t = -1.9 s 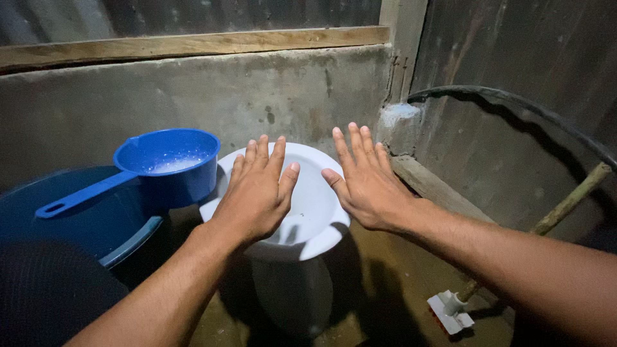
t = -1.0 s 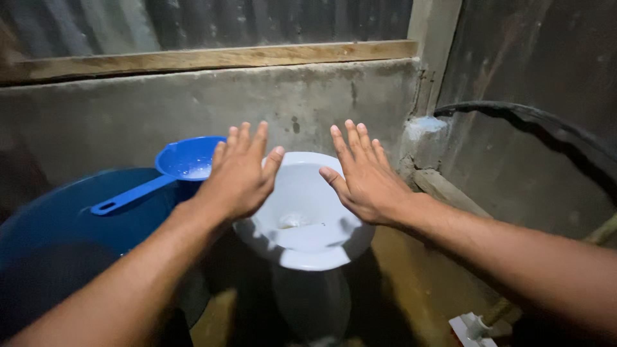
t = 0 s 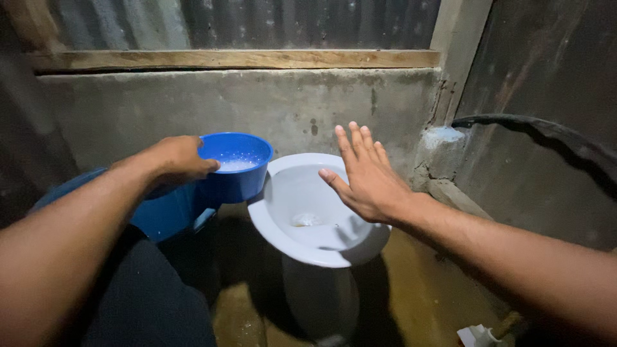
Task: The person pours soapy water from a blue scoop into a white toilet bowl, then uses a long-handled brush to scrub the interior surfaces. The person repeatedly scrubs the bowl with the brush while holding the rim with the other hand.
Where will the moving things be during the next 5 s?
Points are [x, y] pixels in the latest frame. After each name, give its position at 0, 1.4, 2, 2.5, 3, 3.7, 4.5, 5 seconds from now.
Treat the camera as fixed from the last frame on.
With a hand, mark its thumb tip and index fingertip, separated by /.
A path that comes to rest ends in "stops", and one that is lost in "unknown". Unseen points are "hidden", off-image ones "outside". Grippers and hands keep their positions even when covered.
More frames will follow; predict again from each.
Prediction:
blue plastic scoop: [232, 168] [311, 182] [313, 181] [337, 183] [331, 195] [319, 191] [334, 160] [346, 161]
left hand: [218, 167]/[198, 145] [282, 192]/[271, 196] [278, 198]/[266, 198] [298, 201]/[288, 186] [287, 205]/[273, 200] [269, 202]/[265, 185] [298, 175]/[296, 170] [302, 178]/[306, 176]
right hand: [324, 171]/[344, 127] [387, 183]/[410, 144] [385, 190]/[406, 149] [397, 217]/[407, 185] [397, 225]/[405, 197] [383, 219]/[399, 186] [383, 224]/[399, 191] [382, 228]/[397, 195]

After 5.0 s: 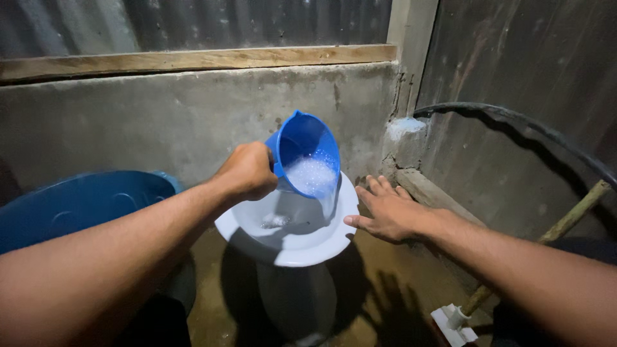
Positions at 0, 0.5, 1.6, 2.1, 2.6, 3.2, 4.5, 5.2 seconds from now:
blue plastic scoop: [305, 157] [278, 168] [226, 156] [216, 157] [191, 156] [201, 148] [453, 215] [469, 237]
left hand: [265, 178]/[270, 176] [241, 178]/[234, 176] [180, 173]/[176, 155] [169, 175]/[165, 159] [163, 167]/[156, 173] [155, 156]/[151, 161] [391, 185]/[383, 216] [408, 233]/[379, 238]
right hand: [348, 220]/[361, 187] [347, 221]/[359, 188] [340, 221]/[354, 188] [341, 222]/[355, 190] [345, 225]/[358, 191] [346, 216]/[358, 178] [432, 235]/[443, 210] [418, 277]/[427, 252]

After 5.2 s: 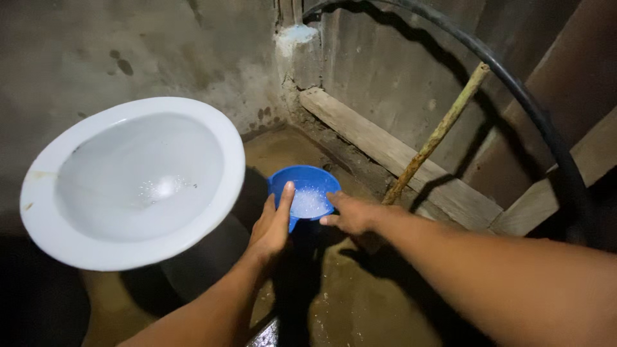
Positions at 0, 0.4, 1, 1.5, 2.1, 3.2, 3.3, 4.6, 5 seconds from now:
blue plastic scoop: [305, 195] [302, 216] [307, 221] [307, 228] stops
long wooden-handled scrub brush: [418, 160] [418, 160] [418, 160] [418, 160] [418, 160] [418, 160] [420, 169] [17, 58] outside
left hand: [288, 186]/[270, 195] [285, 209]/[280, 221] [323, 245]/[288, 230] [327, 233]/[293, 210] [362, 203]/[322, 149] [374, 163]/[335, 111] [370, 161]/[332, 108] [90, 31]/[110, 67] outside
right hand: [320, 222]/[328, 192] [317, 221]/[327, 188] [320, 219]/[334, 185] [319, 214]/[337, 181] [350, 170]/[380, 133] [413, 126]/[448, 132] [417, 127]/[444, 138] [150, 36]/[179, 52] [179, 115]/[205, 96]

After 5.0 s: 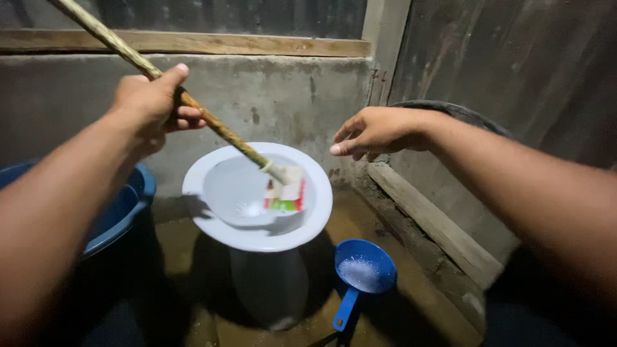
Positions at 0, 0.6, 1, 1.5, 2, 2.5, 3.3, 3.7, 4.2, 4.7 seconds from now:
long wooden-handled scrub brush: [178, 94] [207, 121] [205, 122] [203, 127] [197, 128] [196, 133] [194, 142] [194, 142] [199, 147] [199, 148]
left hand: [179, 66]/[180, 87] [251, 124]/[239, 137] [227, 132]/[224, 137] [243, 148]/[238, 152] [225, 142]/[218, 141] [238, 151]/[229, 150] [218, 144]/[222, 152] [219, 145]/[224, 151] [232, 149]/[237, 154] [239, 150]/[242, 156]
right hand: [332, 153]/[338, 143] [341, 192]/[344, 172] [342, 222]/[349, 194] [331, 217]/[343, 211] [335, 190]/[341, 178] [322, 216]/[328, 187] [334, 203]/[328, 192] [334, 213]/[337, 204] [338, 208]/[332, 197] [335, 200]/[337, 190]

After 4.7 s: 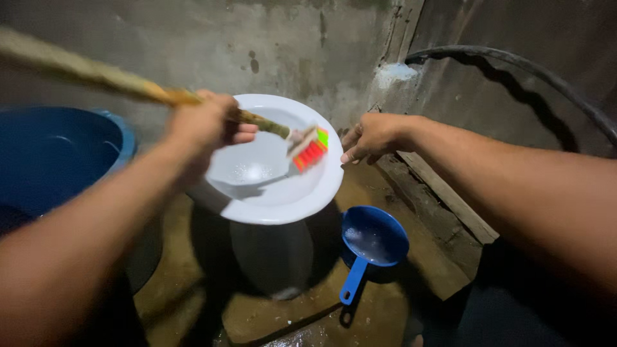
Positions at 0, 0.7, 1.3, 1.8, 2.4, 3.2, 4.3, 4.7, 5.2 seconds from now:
long wooden-handled scrub brush: [180, 98] [195, 85] [199, 84] [201, 94] [206, 77] [209, 88] [212, 92] [193, 93] [185, 99]
left hand: [231, 101]/[235, 109] [221, 88]/[225, 97] [223, 99]/[219, 100] [234, 103]/[229, 106] [222, 85]/[219, 89] [239, 87]/[232, 100] [229, 87]/[239, 99] [215, 89]/[228, 100] [221, 127]/[240, 119]
right hand: [344, 163]/[346, 151] [354, 158]/[355, 144] [348, 175]/[349, 149] [344, 177]/[362, 162] [342, 175]/[354, 162] [347, 177]/[354, 157] [349, 177]/[350, 152] [347, 178]/[348, 155] [351, 175]/[352, 150]

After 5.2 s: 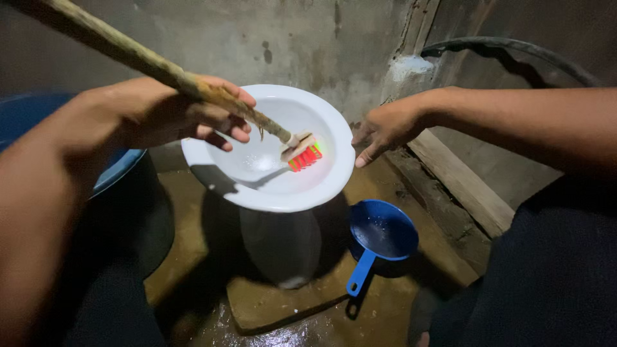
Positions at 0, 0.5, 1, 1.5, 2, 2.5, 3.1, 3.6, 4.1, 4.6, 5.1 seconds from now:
long wooden-handled scrub brush: [198, 89] [228, 181] [232, 175] [232, 174] [219, 178] [200, 133] [225, 141] [245, 176] [232, 165] [198, 157] [179, 159]
left hand: [233, 116]/[251, 109] [256, 164]/[248, 172] [273, 147]/[271, 164] [270, 151]/[264, 166] [268, 153]/[266, 160] [242, 133]/[240, 147] [239, 154]/[238, 153] [264, 152]/[261, 164] [262, 145]/[263, 157] [258, 146]/[265, 150] [250, 146]/[263, 146]
right hand: [360, 168]/[361, 144] [361, 168]/[359, 144] [362, 171]/[359, 143] [357, 169]/[356, 141] [364, 166]/[368, 139] [366, 166]/[367, 144] [366, 167]/[369, 142] [365, 161]/[371, 147] [367, 161]/[368, 143] [349, 157]/[350, 133] [346, 167]/[346, 136]

